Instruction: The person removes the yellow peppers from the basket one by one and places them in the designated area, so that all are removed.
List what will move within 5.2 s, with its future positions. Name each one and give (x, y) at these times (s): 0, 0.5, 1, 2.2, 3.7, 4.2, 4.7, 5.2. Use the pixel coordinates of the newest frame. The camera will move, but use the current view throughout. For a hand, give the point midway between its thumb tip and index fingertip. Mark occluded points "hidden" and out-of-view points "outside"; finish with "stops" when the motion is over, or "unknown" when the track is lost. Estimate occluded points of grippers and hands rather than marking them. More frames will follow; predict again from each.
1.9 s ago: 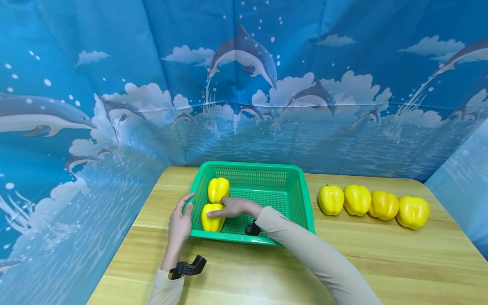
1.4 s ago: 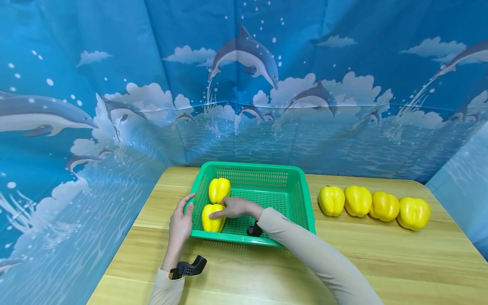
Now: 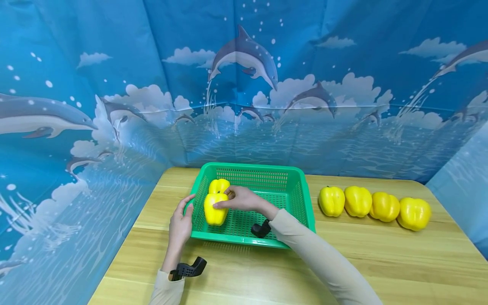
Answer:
yellow bell pepper: (216, 209) (221, 202) (229, 194) (261, 184) (335, 196) (344, 206) (339, 224) (340, 232)
right hand: (227, 200) (232, 195) (238, 185) (268, 172) (344, 182) (355, 193) (352, 210) (352, 219)

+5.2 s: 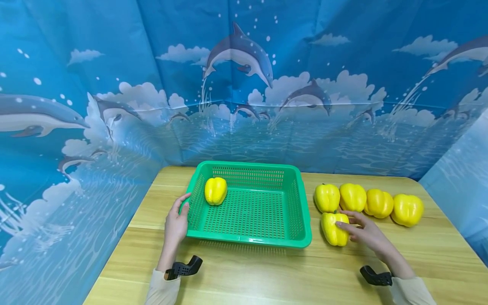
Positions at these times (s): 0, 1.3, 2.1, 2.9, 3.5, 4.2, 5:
right hand: (347, 216) (354, 218) (366, 215) (325, 187) (286, 183) (254, 184) (240, 182)

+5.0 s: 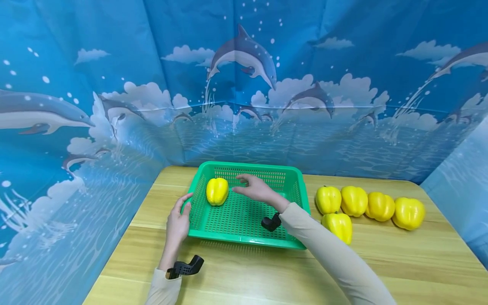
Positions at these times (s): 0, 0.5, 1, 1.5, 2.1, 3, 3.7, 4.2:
right hand: (242, 183) (232, 184) (230, 186) (227, 186) (228, 186) (226, 192) (228, 194) (229, 198)

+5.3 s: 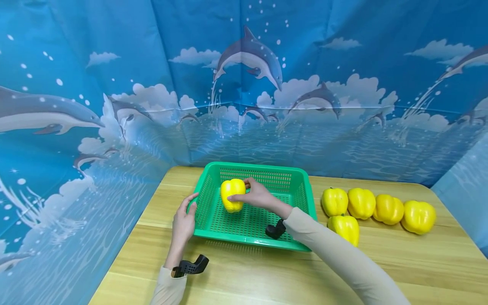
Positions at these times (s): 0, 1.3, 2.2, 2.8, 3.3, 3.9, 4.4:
yellow bell pepper: (233, 195) (263, 184) (331, 193) (363, 203) (380, 211) (377, 222) (373, 229)
right hand: (244, 191) (273, 178) (341, 184) (377, 195) (393, 204) (396, 220) (391, 224)

